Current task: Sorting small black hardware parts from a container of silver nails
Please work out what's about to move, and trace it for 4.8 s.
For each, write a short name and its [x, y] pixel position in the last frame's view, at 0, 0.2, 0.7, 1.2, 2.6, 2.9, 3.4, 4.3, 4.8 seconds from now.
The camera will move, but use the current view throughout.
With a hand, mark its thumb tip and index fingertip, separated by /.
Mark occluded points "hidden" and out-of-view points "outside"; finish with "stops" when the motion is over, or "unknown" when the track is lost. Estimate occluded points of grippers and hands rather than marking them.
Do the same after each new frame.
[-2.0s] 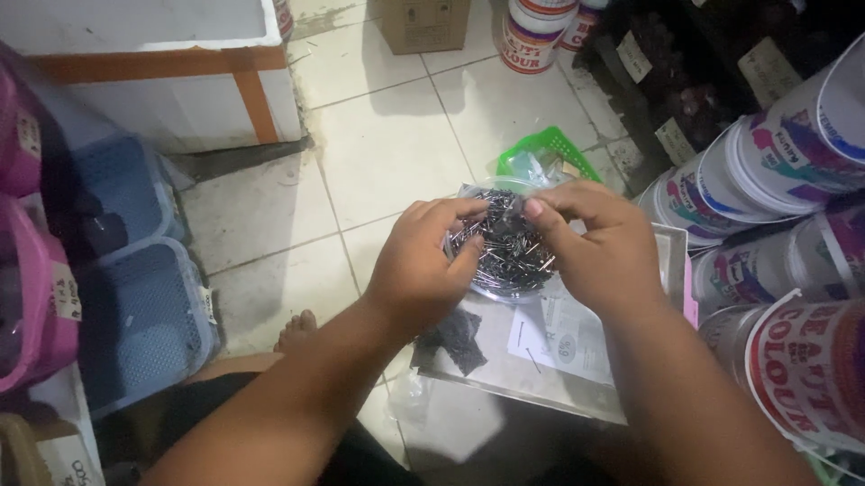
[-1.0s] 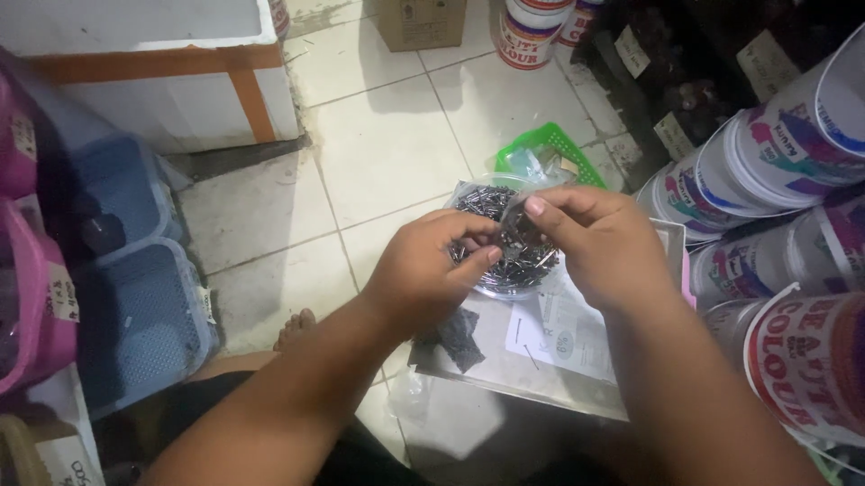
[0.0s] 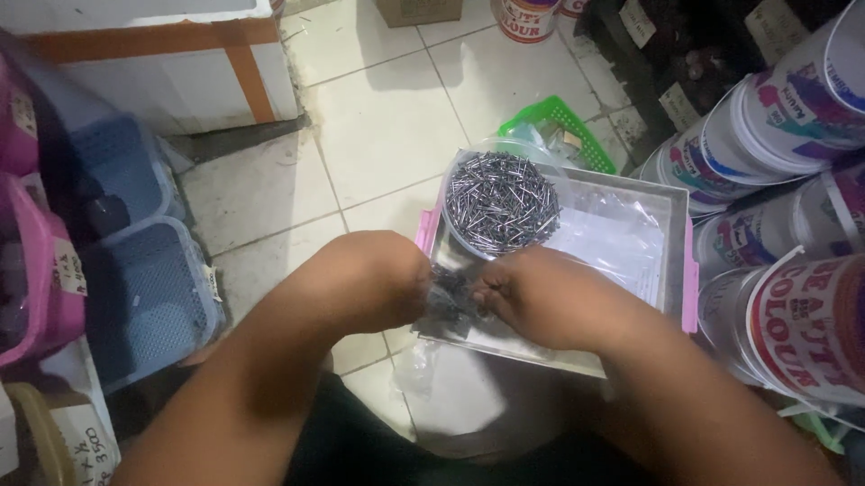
small plastic bag filled with nails: [450, 293] [442, 296] [468, 309] stops
small clear plastic bag: hidden hidden hidden hidden [525, 178] [519, 181] [520, 191] [516, 189] [517, 202]
left hand: [417, 293]/[407, 300] [431, 322]/[406, 305] [466, 242]/[476, 222] [430, 199]/[438, 187] [499, 168]/[504, 163] [493, 170]/[491, 183] [520, 185]/[514, 193] [520, 191]/[513, 171] [520, 190]/[510, 198]
right hand: [481, 293]/[482, 309] [474, 305]/[470, 307] [583, 215]/[584, 212] [592, 233]/[601, 226] [557, 189]/[557, 174] [560, 191]/[560, 177] [534, 203]/[530, 189] [538, 188]/[534, 184] [530, 198]/[521, 188]

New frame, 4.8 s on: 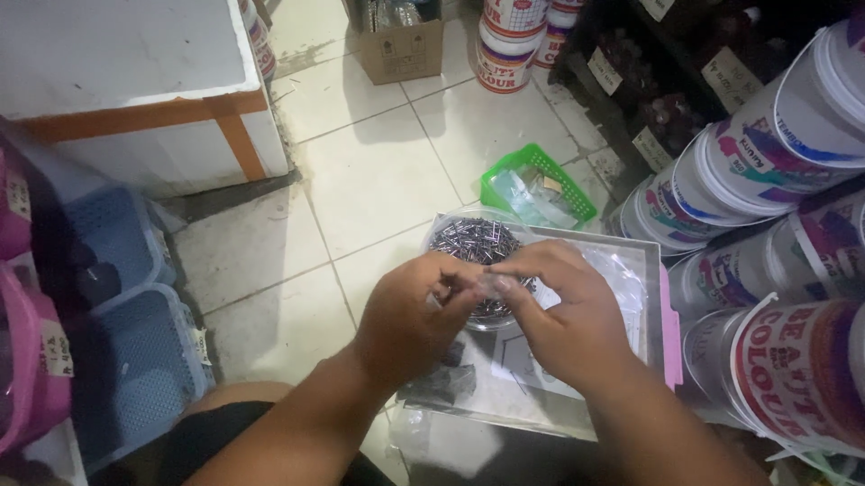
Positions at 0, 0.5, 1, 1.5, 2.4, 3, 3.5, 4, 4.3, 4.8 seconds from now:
small clear plastic bag: [487, 285] [491, 278] [477, 276] [486, 283] [481, 289] [475, 273] [441, 248] [452, 258] [463, 258] [468, 252]
left hand: [487, 277]/[480, 279] [479, 277]/[482, 264] [481, 281]/[478, 267] [482, 281]/[475, 280] [509, 300]/[504, 272] [492, 281]/[491, 254] [449, 253]/[450, 228] [456, 260]/[455, 243] [460, 265]/[459, 245] [460, 261]/[454, 233]
right hand: [499, 280]/[490, 271] [516, 287]/[523, 248] [498, 285]/[490, 273] [506, 295]/[498, 285] [489, 303]/[491, 302] [508, 289]/[492, 261] [464, 302]/[471, 263] [474, 297]/[480, 272] [480, 291]/[490, 278] [504, 258]/[502, 252]

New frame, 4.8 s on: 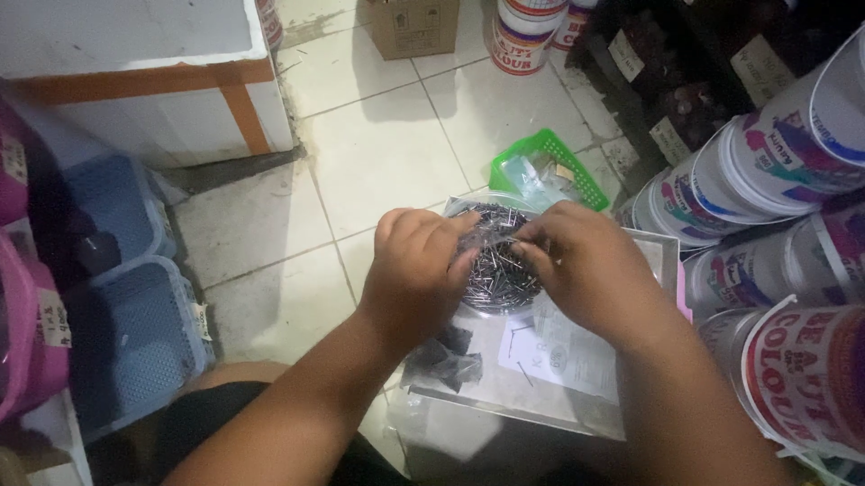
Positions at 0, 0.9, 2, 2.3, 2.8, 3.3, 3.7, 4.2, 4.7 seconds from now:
left hand: [478, 247]/[472, 217] [478, 247]/[475, 219] [480, 244]/[478, 239] [471, 236]/[478, 230] [474, 247]/[478, 238] [457, 247]/[471, 236] [463, 255]/[475, 249] [467, 250]/[475, 244] [469, 250]/[476, 249]
right hand: [523, 246]/[520, 240] [524, 230]/[521, 203] [544, 228]/[532, 194] [523, 246]/[513, 220] [515, 243]/[504, 236] [509, 303]/[511, 251] [509, 287]/[514, 267] [503, 275]/[512, 253] [497, 283]/[510, 257]

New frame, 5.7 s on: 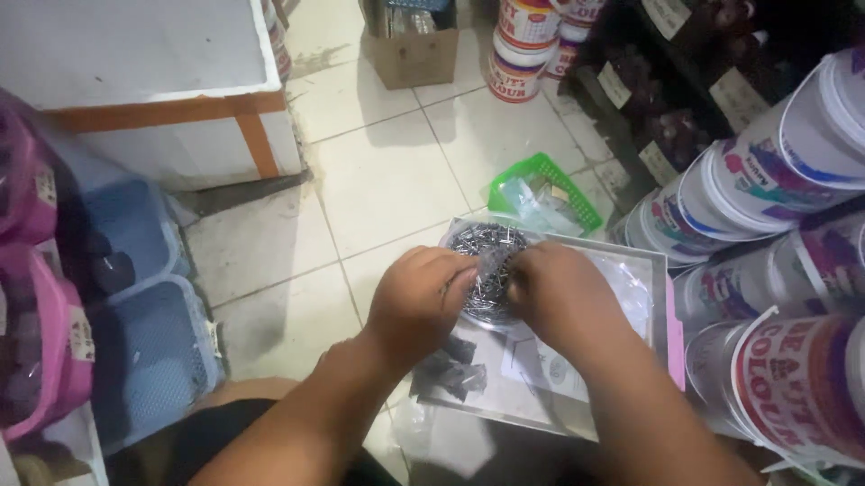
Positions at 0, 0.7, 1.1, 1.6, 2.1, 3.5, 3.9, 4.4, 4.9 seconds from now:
small clear plastic bag: [492, 263] [505, 259] [502, 250] [509, 256] [501, 260] [499, 272] [482, 264] [485, 264] [492, 264]
left hand: [477, 268]/[477, 265] [483, 267]/[486, 264] [483, 266]/[479, 261] [492, 267]/[485, 271] [489, 270]/[482, 272] [480, 278]/[478, 269] [485, 296]/[487, 242] [478, 282]/[478, 246] [475, 280]/[483, 246]
right hand: [511, 287]/[517, 278] [530, 252]/[540, 233] [554, 235]/[568, 222] [542, 240]/[558, 226] [525, 244]/[540, 228] [506, 295]/[502, 270] [489, 302]/[490, 260] [531, 271]/[522, 247] [494, 294]/[512, 257]

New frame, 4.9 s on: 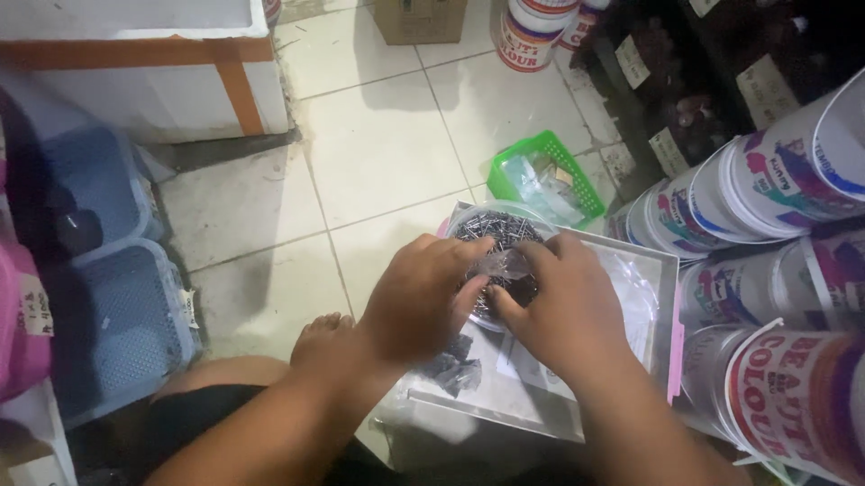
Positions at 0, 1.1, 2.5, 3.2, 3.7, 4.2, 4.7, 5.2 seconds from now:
small clear plastic bag: [501, 263] [502, 264] [511, 260] [503, 257] [510, 257] [502, 258] [499, 271] [492, 294]
left hand: [480, 279]/[494, 244] [478, 283]/[493, 247] [486, 281]/[489, 246] [479, 283]/[484, 246] [483, 282]/[487, 247] [480, 280]/[483, 245] [494, 294]/[491, 250] [500, 333]/[504, 269]
right hand: [498, 291]/[519, 252] [506, 301]/[521, 278] [553, 252]/[566, 232] [538, 267]/[537, 240] [564, 247]/[566, 229] [537, 261]/[530, 262] [536, 273]/[518, 261] [527, 301]/[507, 292]

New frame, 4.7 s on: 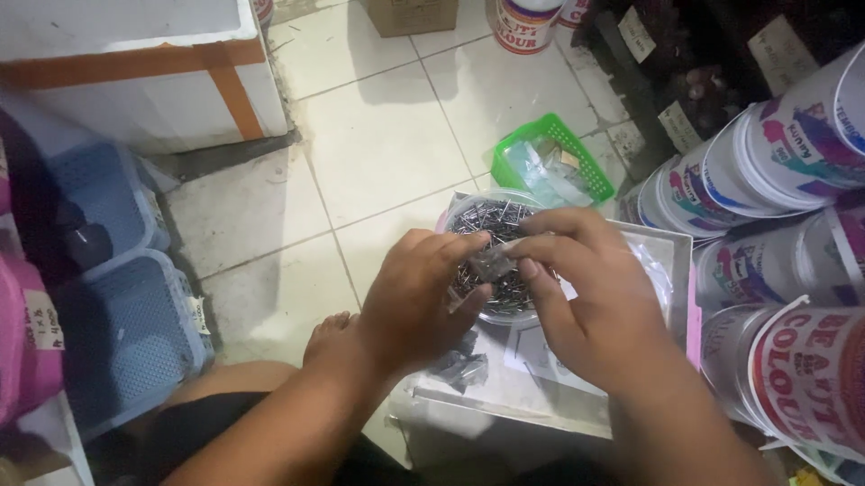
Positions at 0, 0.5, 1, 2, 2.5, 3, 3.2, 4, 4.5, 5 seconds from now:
small clear plastic bag: [492, 262] [486, 287] [487, 291] [492, 254] [485, 239] [469, 233] [473, 236] [463, 240] [475, 239] [467, 243]
left hand: [490, 286]/[484, 240] [500, 326]/[499, 259] [495, 311]/[498, 295] [483, 272]/[469, 237] [474, 267]/[456, 221] [461, 262]/[449, 225] [459, 259]/[451, 232] [464, 256]/[455, 231] [471, 256]/[466, 234] [475, 261]/[473, 224]
right hand: [530, 262]/[511, 250] [522, 292]/[501, 283] [515, 307]/[490, 291] [526, 262]/[513, 247] [572, 235]/[563, 214] [475, 302]/[484, 253] [492, 304]/[463, 249] [487, 300]/[467, 251] [477, 300]/[476, 259] [493, 284]/[493, 271]

